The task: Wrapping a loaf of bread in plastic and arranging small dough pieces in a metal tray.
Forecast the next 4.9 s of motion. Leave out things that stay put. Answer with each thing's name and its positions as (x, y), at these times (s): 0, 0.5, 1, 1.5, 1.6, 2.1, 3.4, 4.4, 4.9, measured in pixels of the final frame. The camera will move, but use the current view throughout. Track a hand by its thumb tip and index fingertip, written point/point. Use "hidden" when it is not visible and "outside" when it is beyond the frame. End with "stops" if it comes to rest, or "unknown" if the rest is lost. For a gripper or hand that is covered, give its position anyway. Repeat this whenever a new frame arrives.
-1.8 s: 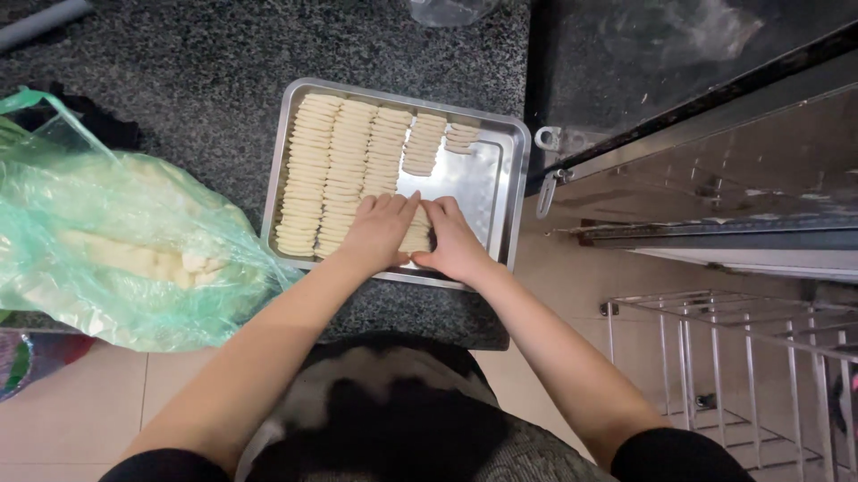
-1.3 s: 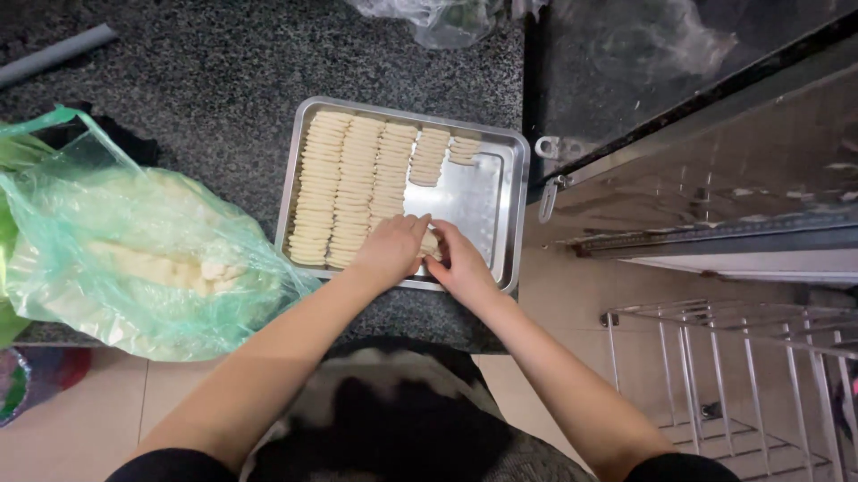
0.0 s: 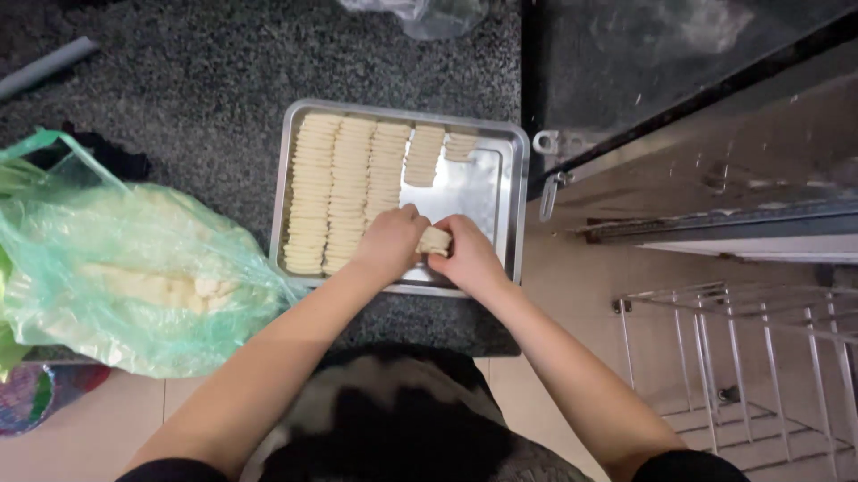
bunch of pale dough pieces: (433, 241) (424, 187) (422, 197) (275, 253) (205, 272) hidden hidden hidden hidden
bunch of pale dough pieces: (460, 145) (460, 145) (460, 145) (460, 145) (460, 145) (460, 145) (457, 157) (433, 143) (436, 151)
left hand: (418, 251)/(421, 231) (416, 209)/(412, 144) (406, 203)/(411, 182) (194, 326)/(179, 298) (187, 363)/(171, 335) (175, 364)/(160, 333) (411, 217)/(417, 202) (420, 150)/(417, 135) (419, 153)/(422, 144)
right hand: (432, 257)/(438, 229) (423, 209)/(436, 150) (418, 218)/(430, 187) (277, 279)/(291, 227) (216, 300)/(222, 246) (272, 264)/(263, 254) (457, 173)/(465, 160) (433, 160)/(442, 133) (441, 159)/(445, 145)

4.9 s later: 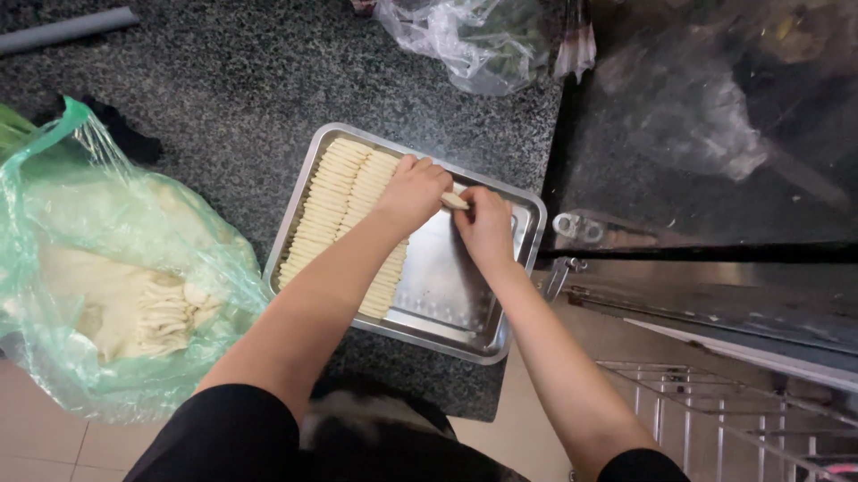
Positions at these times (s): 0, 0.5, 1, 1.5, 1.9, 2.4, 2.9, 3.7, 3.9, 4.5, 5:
bunch of pale dough pieces: (454, 201) (387, 282) (375, 302) (375, 303) (372, 303) (373, 311) (356, 304) (148, 325) hidden hidden hidden
bunch of pale dough pieces: hidden hidden hidden hidden hidden hidden hidden (340, 285) (340, 285) (379, 273) (384, 269)
left hand: (438, 199)/(443, 191) (376, 295)/(376, 271) (352, 310)/(369, 285) (354, 296)/(359, 286) (351, 310)/(364, 289) (351, 304)/(363, 293) (333, 321)/(348, 284) (119, 336)/(129, 310) (108, 326)/(115, 299) (360, 283)/(376, 244) (363, 280)/(377, 253)
right hand: (458, 210)/(465, 199) (395, 299)/(401, 279) (370, 323)/(392, 292) (374, 318)/(390, 293) (371, 320)/(387, 295) (371, 327)/(385, 300) (353, 325)/(369, 293) (203, 326)/(205, 289) (347, 296)/(347, 285) (377, 292)/(398, 258) (384, 284)/(400, 254)

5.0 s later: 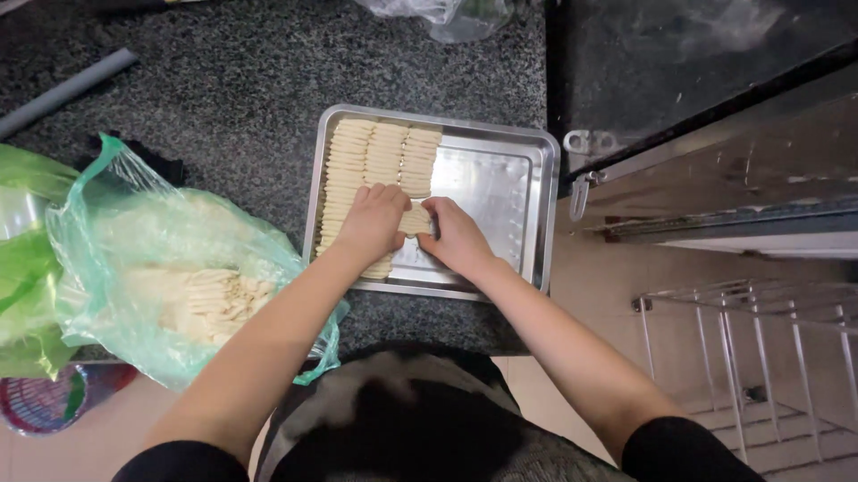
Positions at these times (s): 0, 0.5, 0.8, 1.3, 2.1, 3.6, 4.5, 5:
bunch of pale dough pieces: (416, 220) (417, 178) (416, 174) (418, 176) (422, 176) (178, 310) hidden hidden
left hand: (398, 238)/(406, 208) (401, 196)/(410, 158) (406, 210)/(409, 149) (398, 196)/(411, 159) (400, 195)/(413, 158) (196, 329)/(178, 294) (392, 173)/(402, 157) (414, 148)/(416, 137)
right hand: (419, 237)/(427, 205) (423, 198)/(432, 172) (426, 200)/(439, 148) (425, 197)/(431, 167) (424, 200)/(430, 164) (204, 316)/(194, 277) (431, 156)/(434, 130) (433, 156)/(435, 144)

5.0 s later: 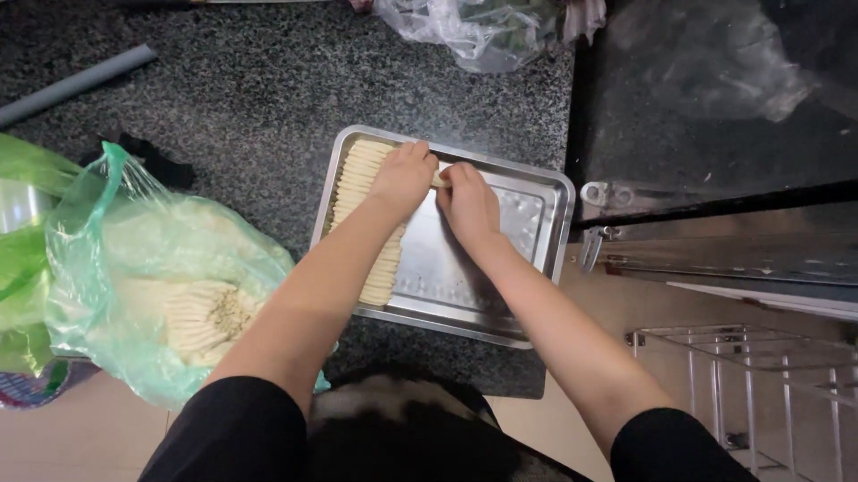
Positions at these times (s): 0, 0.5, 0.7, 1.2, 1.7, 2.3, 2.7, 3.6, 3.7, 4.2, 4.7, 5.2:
bunch of pale dough pieces: (438, 179) (377, 279) (377, 282) (378, 282) (379, 287) (212, 318) (213, 349) hidden hidden hidden hidden hidden
bunch of pale dough pieces: hidden hidden hidden hidden hidden (375, 252) (375, 252) (375, 252) (375, 252) (387, 244) (390, 235) (393, 195)
left hand: (425, 178)/(429, 166) (365, 288)/(373, 266) (355, 300)/(370, 265) (352, 296)/(362, 275) (354, 299)/(367, 267) (199, 376)/(170, 311) (173, 430)/(167, 426) (270, 400)/(215, 343) (268, 401)/(216, 347) (369, 271)/(376, 225) (372, 254)/(379, 225) (377, 215)/(387, 168)
right hand: (444, 190)/(447, 178) (389, 290)/(398, 271) (383, 305)/(394, 274) (387, 306)/(391, 284) (382, 308)/(391, 274) (248, 333)/(246, 294) (235, 367)/(224, 339) (385, 281)/(377, 265) (401, 273)/(398, 257) (385, 268)/(398, 219) (397, 256)/(405, 233) (401, 211)/(411, 185)

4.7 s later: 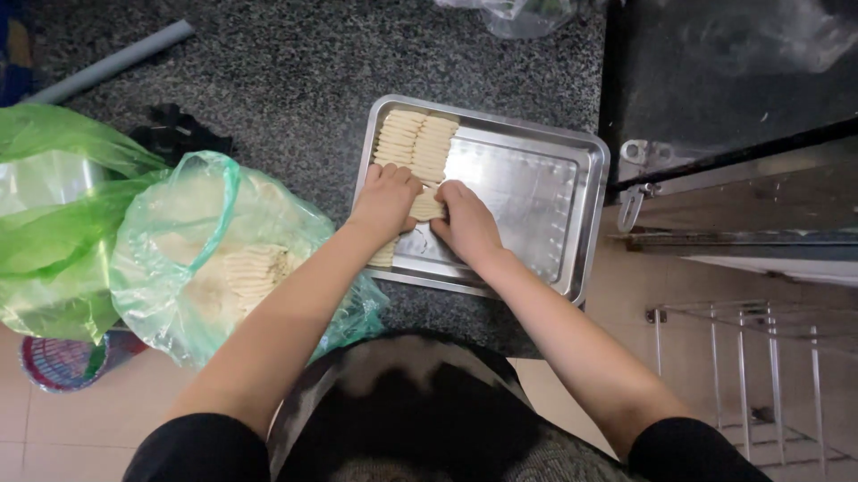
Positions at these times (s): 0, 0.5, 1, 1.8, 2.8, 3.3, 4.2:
bunch of pale dough pieces: (426, 204) (431, 161) (433, 169) (434, 189) (249, 300) (274, 282) hidden
left hand: (409, 223)/(416, 193) (414, 182)/(425, 134) (416, 185)/(424, 145) (414, 213)/(416, 172) (242, 335)/(198, 281) (277, 293)/(250, 249) (291, 283)/(244, 238)
right hand: (434, 223)/(442, 200) (439, 177)/(449, 151) (439, 192)/(446, 152) (439, 213)/(446, 180) (249, 296)/(253, 252) (325, 259)/(311, 233) (399, 253)/(405, 222)

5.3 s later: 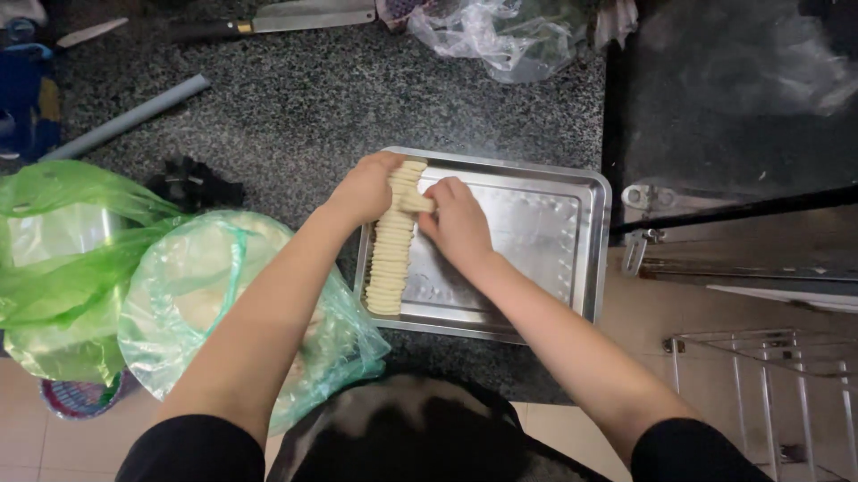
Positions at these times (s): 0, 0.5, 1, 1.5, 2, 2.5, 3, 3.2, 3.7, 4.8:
bunch of pale dough pieces: (414, 201) (404, 174) (395, 192) (396, 212) (395, 232) (401, 243) (405, 270) (408, 274) (411, 276) (418, 305)
left hand: (379, 183)/(399, 156) (389, 181)/(402, 153) (384, 209)/(384, 182) (386, 232)/(388, 204) (388, 256)/(380, 196) (390, 268)/(387, 221) (399, 300)/(396, 273) (407, 307)/(397, 271) (404, 314)/(388, 264) (407, 348)/(400, 273)
right hand: (425, 212)/(432, 195) (409, 188)/(413, 154) (402, 204)/(404, 181) (404, 232)/(394, 207) (403, 256)/(402, 200) (408, 266)/(408, 227) (406, 300)/(409, 270) (402, 303)/(411, 259) (409, 310)/(415, 260) (414, 336)/(421, 291)

